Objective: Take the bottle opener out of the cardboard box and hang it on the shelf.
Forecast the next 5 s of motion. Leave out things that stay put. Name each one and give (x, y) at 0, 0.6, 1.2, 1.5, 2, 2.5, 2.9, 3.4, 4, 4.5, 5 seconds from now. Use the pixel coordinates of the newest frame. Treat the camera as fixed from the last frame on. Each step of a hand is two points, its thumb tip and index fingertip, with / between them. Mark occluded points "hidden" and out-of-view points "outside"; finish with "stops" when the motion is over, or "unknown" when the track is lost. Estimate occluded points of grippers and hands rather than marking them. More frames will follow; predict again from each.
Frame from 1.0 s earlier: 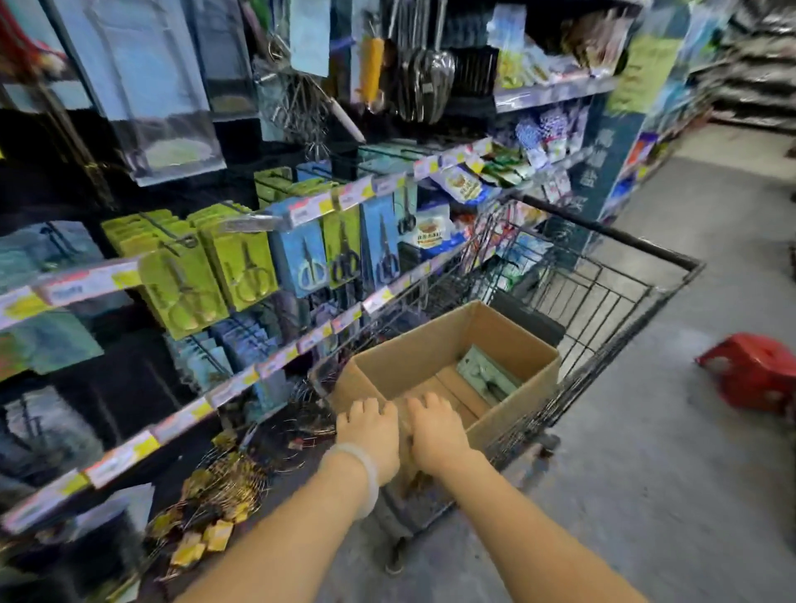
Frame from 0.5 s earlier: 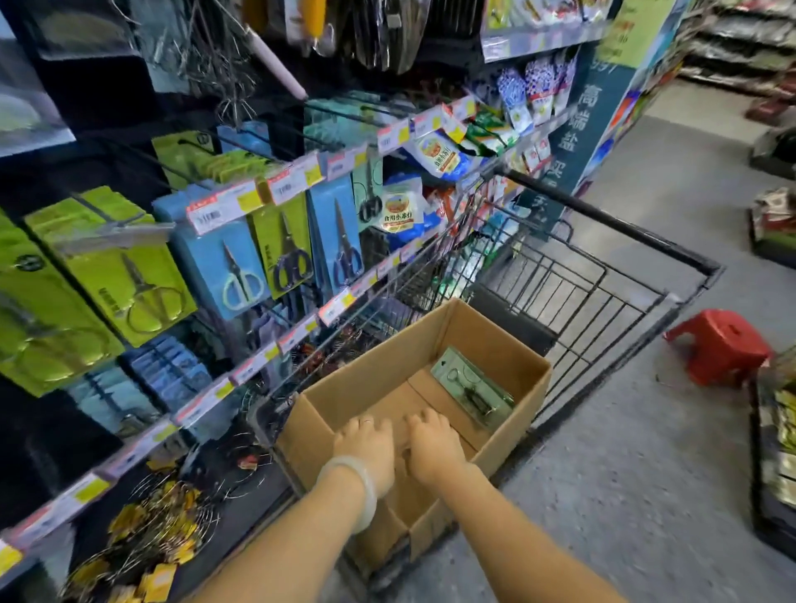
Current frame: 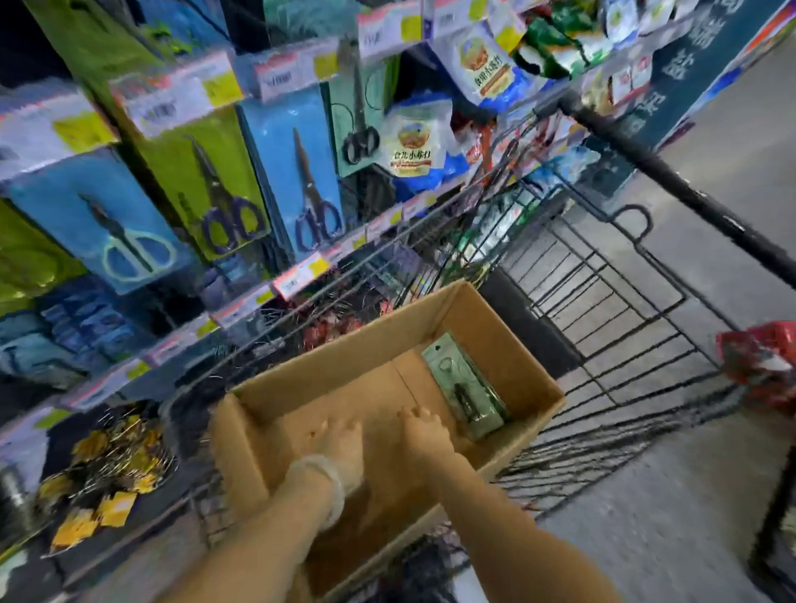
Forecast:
corkscrew bottle opener in green pack: (463, 385) (460, 372) (447, 391) (396, 416) (377, 427) (374, 430) (372, 425) (294, 437) outside hidden hidden
corkscrew bottle opener in green pack: hidden hidden hidden (453, 372) (445, 383) (447, 378) (419, 402) (362, 405) outside hidden hidden
left hand: (360, 450)/(360, 407) (406, 453)/(384, 426) (404, 446)/(379, 430) (429, 425)/(390, 442) (397, 447)/(380, 438) (394, 452)/(376, 443) (393, 443)/(370, 432) (328, 469)/(280, 452) unknown
right hand: (406, 432)/(401, 411) (463, 408)/(480, 384) (461, 396)/(463, 398) (420, 436)/(410, 431) (429, 414)/(454, 381) (439, 397)/(455, 381) (427, 426)/(422, 390) (371, 442)/(366, 377) outside unknown

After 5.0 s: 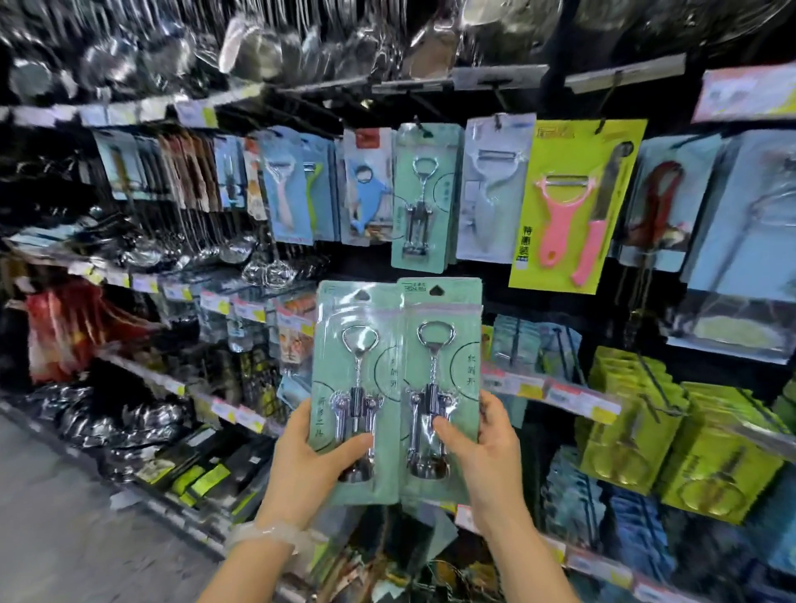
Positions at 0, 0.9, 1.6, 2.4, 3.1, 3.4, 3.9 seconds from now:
corkscrew bottle opener in green pack: (357, 392) (345, 255) (346, 219) (379, 224) (407, 205) (417, 203) (425, 200)
corkscrew bottle opener in green pack: (438, 389) (401, 250) (405, 196) (416, 188) hidden hidden hidden
left hand: (376, 437)/(343, 394) (355, 289)/(339, 261) (355, 250)/(338, 223) (376, 254)/(371, 224) (400, 226)/(386, 191) (411, 240)/(391, 196) (418, 246)/(401, 202)
right hand: (427, 421)/(454, 383) (398, 281)/(418, 256) (410, 222)/(428, 194) (375, 246)/(407, 210) (403, 219)/(436, 186) (411, 223)/(447, 189) (417, 234)/(451, 199)

